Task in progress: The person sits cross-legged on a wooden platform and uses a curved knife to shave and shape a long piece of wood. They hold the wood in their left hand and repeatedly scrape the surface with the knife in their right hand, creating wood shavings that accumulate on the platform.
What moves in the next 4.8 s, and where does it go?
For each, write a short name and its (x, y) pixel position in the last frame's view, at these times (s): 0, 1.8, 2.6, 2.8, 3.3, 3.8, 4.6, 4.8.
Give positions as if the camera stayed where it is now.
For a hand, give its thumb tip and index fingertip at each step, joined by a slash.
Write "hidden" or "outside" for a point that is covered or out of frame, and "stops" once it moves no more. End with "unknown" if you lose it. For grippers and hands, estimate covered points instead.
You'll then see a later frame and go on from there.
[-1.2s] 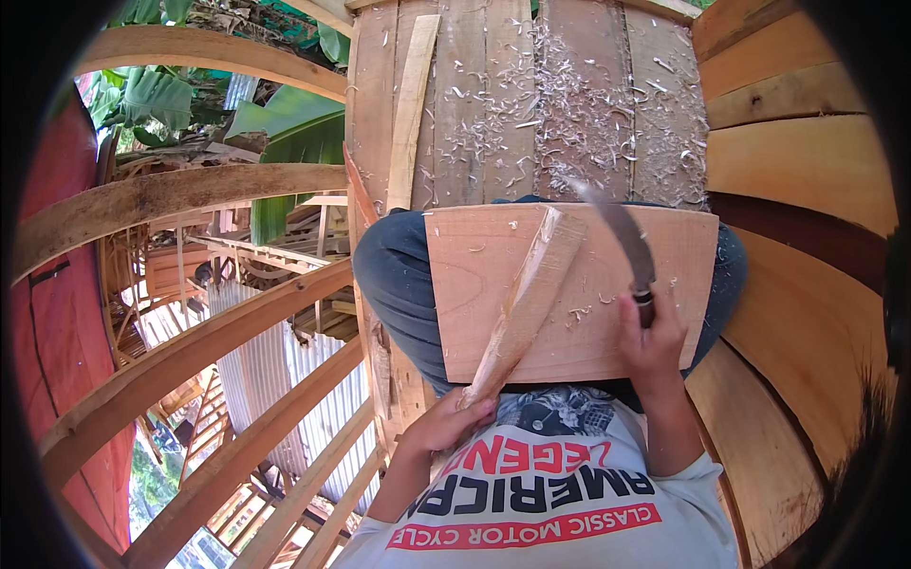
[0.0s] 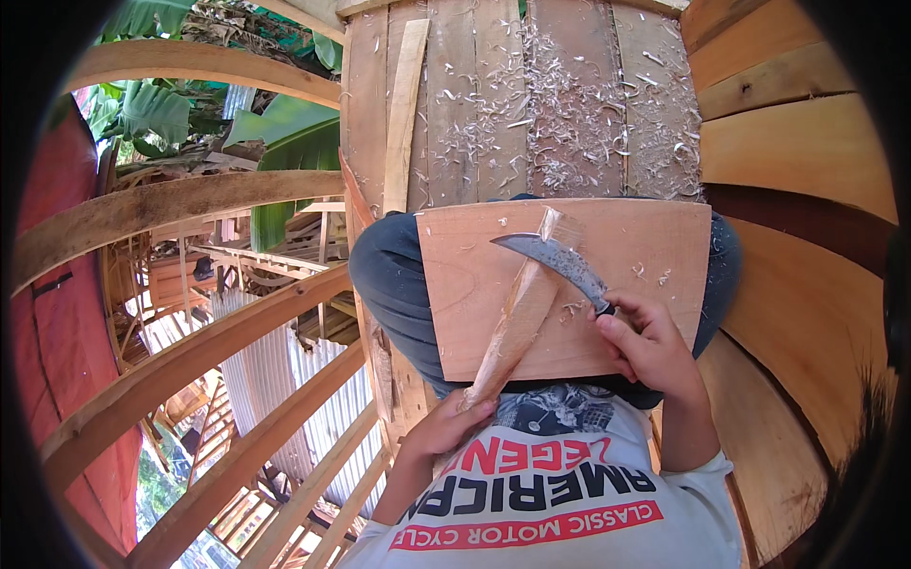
curved knife: (572, 267) (707, 227) (580, 280) (583, 254) (561, 310) (565, 291) (601, 257) (597, 254)
long whittled piece of wood: (522, 310) (536, 310) (533, 313) (530, 302) (535, 308) (535, 311) stops
left hand: (491, 399)/(494, 409) (501, 403)/(503, 408) (502, 402)/(504, 406) (501, 398)/(504, 401) stops
right hand: (599, 327)/(592, 322) (679, 296)/(677, 294) (608, 336)/(607, 324) (611, 297)/(618, 289) (601, 358)/(598, 351) (599, 335)/(595, 330) (612, 331)/(609, 321) (614, 318)/(611, 305)

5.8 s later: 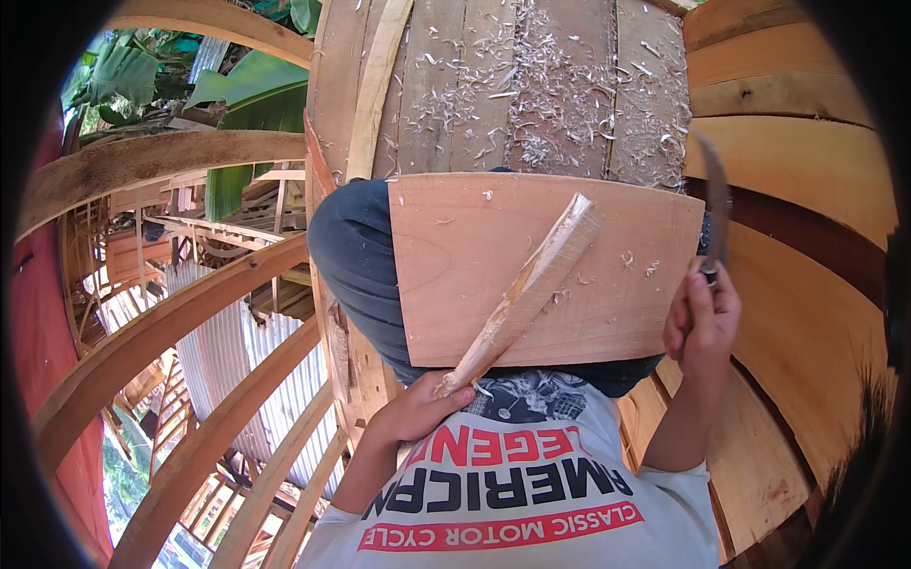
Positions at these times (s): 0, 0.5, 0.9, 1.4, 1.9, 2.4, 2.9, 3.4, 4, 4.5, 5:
curved knife: (717, 225) (676, 232) (667, 259) (689, 244) (664, 180) (624, 194) (771, 230) (745, 256) (721, 273) (640, 265) (803, 195)
long whittled piece of wood: (521, 300) (520, 263) (596, 219) (597, 216) (484, 226) (540, 173) (632, 226) (652, 239) (620, 259) (556, 245) (523, 275)
left hand: (474, 392)/(476, 391) (468, 394)/(434, 355) (529, 354)/(480, 314) (531, 377)/(477, 346) (468, 369)/(422, 344) (495, 345)/(424, 306) (558, 381)/(560, 311) (594, 355)/(587, 332) (550, 406)/(533, 367) (510, 374)/(481, 338) (495, 391)/(468, 371)
right hand: (676, 278)/(675, 280) (649, 288)/(646, 278) (671, 288)/(678, 294) (698, 274)/(730, 272) (698, 219)/(718, 246) (574, 260)/(592, 205) (679, 251)/(662, 240) (725, 274)/(682, 252) (781, 274)/(766, 269) (643, 295)/(672, 279) (791, 206)/(764, 235)

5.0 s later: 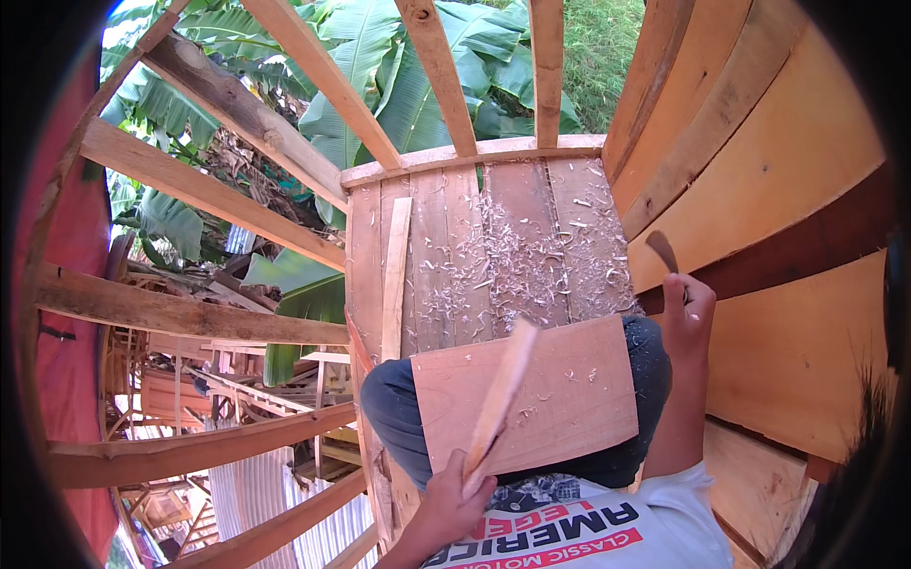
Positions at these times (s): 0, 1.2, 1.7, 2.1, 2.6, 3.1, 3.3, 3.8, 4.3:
curved knife: (668, 260) (538, 374) (530, 362) (584, 277) (507, 378) (524, 362) (528, 356) (517, 358) (539, 328)
long whittled piece of wood: (498, 401) (502, 391) (492, 395) (476, 402) (481, 405) (489, 405) stops
left hand: (492, 479)/(473, 470) (494, 484)/(489, 480) (489, 483)/(486, 473) (481, 486)/(479, 482) (485, 475)/(482, 476) (489, 480)/(487, 479) (489, 481)/(487, 480) (482, 469)/(485, 467) (491, 476)/(489, 467)
right hand: (647, 280)/(660, 308) (532, 386)/(592, 354) (525, 375)/(586, 347) (566, 321)/(610, 319) (507, 389)/(559, 363) (520, 367)/(583, 339) (531, 346)/(589, 328) (512, 375)/(557, 365) (531, 345)/(577, 341)

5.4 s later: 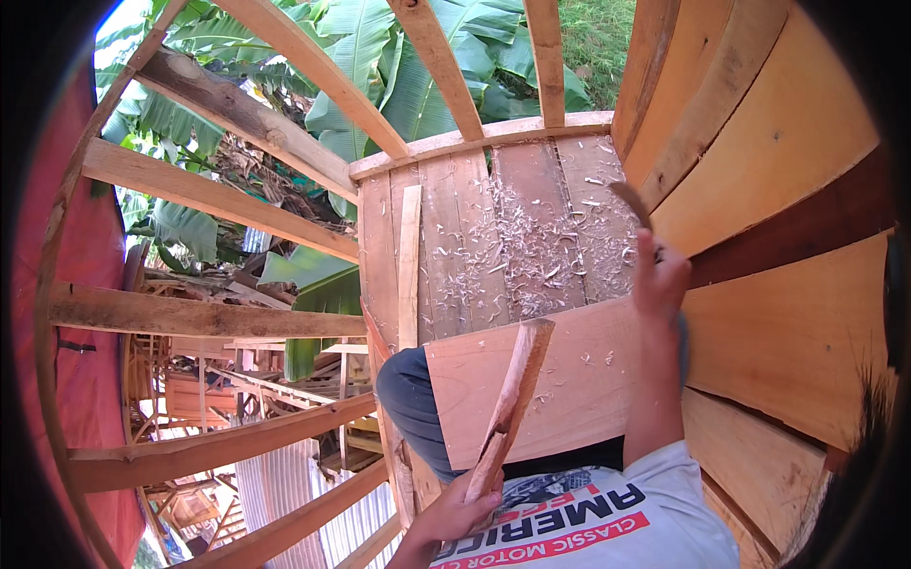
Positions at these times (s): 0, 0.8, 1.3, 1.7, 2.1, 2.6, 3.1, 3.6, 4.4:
curved knife: (638, 213) (553, 331) (590, 315) (558, 347) (664, 227) (561, 333) (549, 345) (599, 258) (561, 313)
long whittled piece of wood: (510, 410) (503, 386) (467, 361) (508, 366) (540, 410) (500, 369) (494, 356) (482, 366) (498, 364)
left hand: (500, 486)/(497, 481) (505, 471)/(487, 457) (472, 442)/(447, 430) (494, 449)/(467, 422) (506, 479)/(479, 461) (486, 446)/(452, 433) (477, 439)/(447, 420) (484, 456)/(456, 441) (500, 446)/(469, 427)
right hand: (605, 257)/(634, 275) (561, 333)/(605, 321) (584, 329)/(607, 338) (561, 361)/(607, 342) (648, 243)/(669, 276) (558, 355)/(605, 345) (552, 363)/(602, 347) (601, 277)/(641, 293) (566, 325)/(622, 317)

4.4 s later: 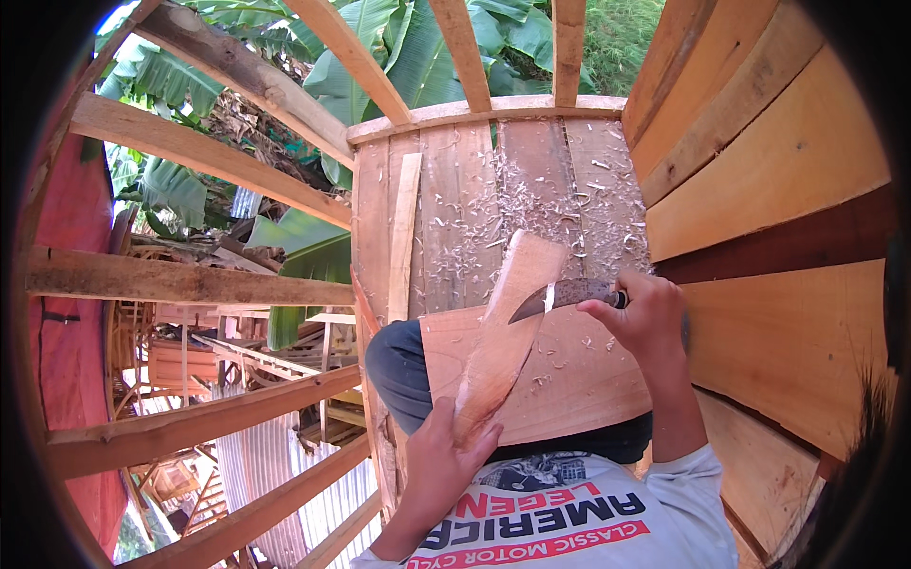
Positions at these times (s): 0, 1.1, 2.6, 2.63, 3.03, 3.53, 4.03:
curved knife: (569, 293) (644, 288) (630, 302) (631, 301) (624, 299) (617, 324) (597, 378)
long whittled piece of wood: (500, 341) (512, 310) (568, 326) (569, 323) (567, 320) (558, 304) (598, 332)
left hand: (497, 428)/(465, 407) (535, 376)/(517, 341) (553, 387)/(554, 322) (554, 392)/(560, 332) (564, 379)/(576, 364) (562, 373)/(558, 351) (559, 435)/(562, 400)
right hand: (575, 306)/(630, 303) (610, 318)/(621, 337) (568, 355)/(569, 335) (569, 357)/(569, 337) (567, 357)/(565, 331) (607, 343)/(609, 352) (590, 389)/(639, 352)

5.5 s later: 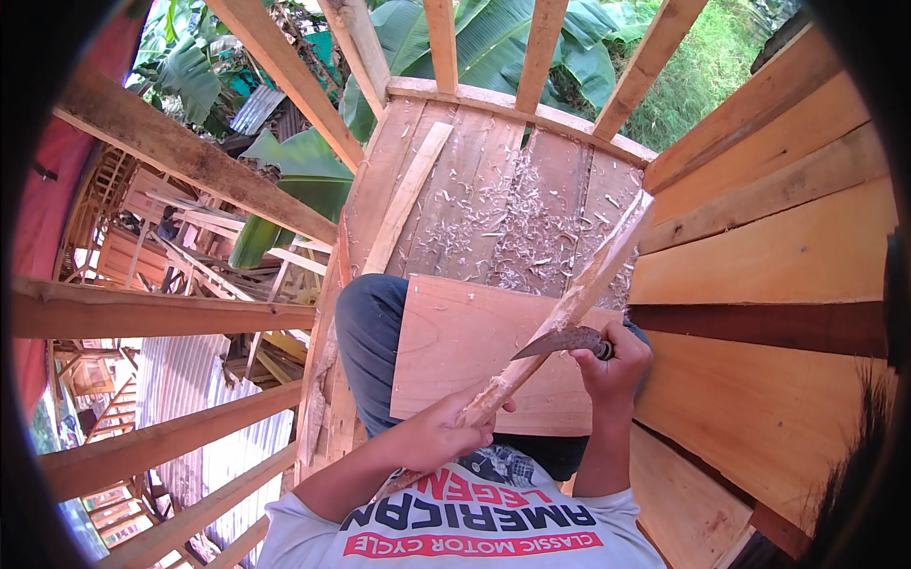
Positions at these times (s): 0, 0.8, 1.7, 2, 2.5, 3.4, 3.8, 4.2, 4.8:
curved knife: (571, 339) (533, 365) (534, 347) (524, 353) (536, 366) (646, 328) (531, 361) (656, 320) (695, 325)
long whittled piece of wood: (535, 353) (525, 315) (504, 313) (514, 314) (532, 325) (525, 341) (525, 332) (519, 341) (499, 318)
left hand: (487, 437)/(511, 408) (487, 407)/(471, 370) (476, 403)/(462, 371) (482, 403)/(471, 365) (494, 418)/(493, 373) (487, 422)/(486, 385) (490, 413)/(488, 369) (487, 422)/(483, 383) (478, 405)/(469, 367)
right hand: (560, 348)/(604, 350) (532, 374)/(579, 368) (527, 361)/(563, 371) (524, 382)/(541, 391) (549, 381)/(555, 385) (598, 343)/(601, 360) (539, 386)/(551, 389) (623, 346)/(616, 369) (653, 341)/(645, 353)

